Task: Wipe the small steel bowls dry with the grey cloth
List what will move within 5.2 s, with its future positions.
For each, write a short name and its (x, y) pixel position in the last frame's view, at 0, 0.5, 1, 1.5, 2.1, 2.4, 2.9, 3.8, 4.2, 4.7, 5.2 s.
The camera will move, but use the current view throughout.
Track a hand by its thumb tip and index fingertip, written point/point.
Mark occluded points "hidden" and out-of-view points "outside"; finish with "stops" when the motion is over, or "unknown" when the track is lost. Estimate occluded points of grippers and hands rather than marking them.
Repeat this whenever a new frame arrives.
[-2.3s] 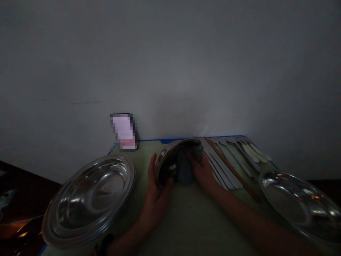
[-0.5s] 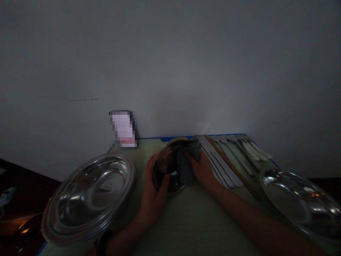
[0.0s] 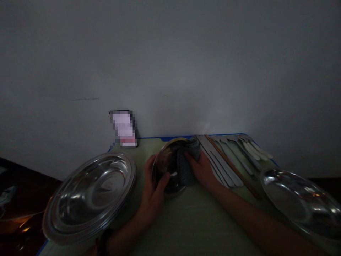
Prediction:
small steel bowl: (173, 166) (173, 165) (173, 165) (173, 165) (173, 165) (173, 165) (173, 165) (179, 166) (178, 184) (178, 170) (178, 168)
grey cloth: (187, 161) (187, 161) (187, 160) (187, 160) (187, 161) (187, 160) (187, 160) (198, 150) (183, 167) (192, 156) (190, 161)
left hand: (167, 170)/(157, 155) (167, 170)/(157, 155) (166, 169)/(156, 155) (167, 169)/(156, 155) (166, 169)/(157, 154) (167, 169)/(157, 155) (167, 169)/(157, 155) (173, 189)/(173, 173) (172, 188)/(172, 175) (168, 182)/(166, 164) (170, 181)/(166, 162)
right hand: (186, 151)/(186, 148) (186, 151)/(186, 147) (186, 152)/(186, 148) (186, 152)/(186, 147) (186, 151)/(186, 147) (186, 152)/(186, 148) (186, 152)/(186, 148) (186, 153)/(187, 149) (188, 158)/(181, 158) (189, 153)/(190, 146) (187, 154)/(188, 147)

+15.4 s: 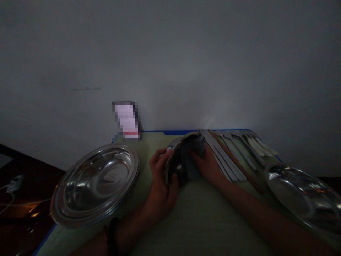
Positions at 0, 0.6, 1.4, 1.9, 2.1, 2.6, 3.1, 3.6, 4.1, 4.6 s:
small steel bowl: (181, 160) (181, 160) (181, 160) (185, 167) (184, 166) (179, 155) (187, 147) (188, 133) (185, 138) (185, 141)
grey cloth: (193, 154) (193, 154) (192, 154) (192, 142) (194, 142) (191, 153) (190, 127) (202, 100) (195, 106) (194, 109)
left hand: (176, 173)/(171, 152) (175, 173)/(171, 152) (174, 173)/(168, 151) (177, 173)/(174, 148) (175, 172)/(171, 149) (175, 164)/(162, 147) (174, 146)/(171, 127) (169, 119)/(167, 134) (170, 123)/(170, 132) (170, 125)/(169, 135)
right hand: (190, 148)/(191, 141) (190, 148)/(191, 141) (190, 149)/(191, 141) (193, 145)/(191, 135) (193, 145)/(193, 137) (194, 144)/(195, 139) (202, 132)/(189, 123) (197, 100)/(199, 94) (189, 111)/(196, 101) (187, 115)/(193, 104)

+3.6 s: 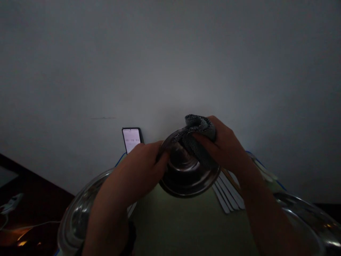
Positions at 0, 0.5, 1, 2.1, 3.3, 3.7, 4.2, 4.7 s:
small steel bowl: (188, 164) (185, 167) (185, 170) (185, 171) (183, 173) stops
grey cloth: (198, 135) (193, 139) (192, 141) (190, 142) (188, 143) stops
right hand: (194, 136)/(196, 130) (188, 142)/(193, 134) (187, 146)/(191, 137) (185, 147)/(190, 138) (184, 148)/(188, 140) stops

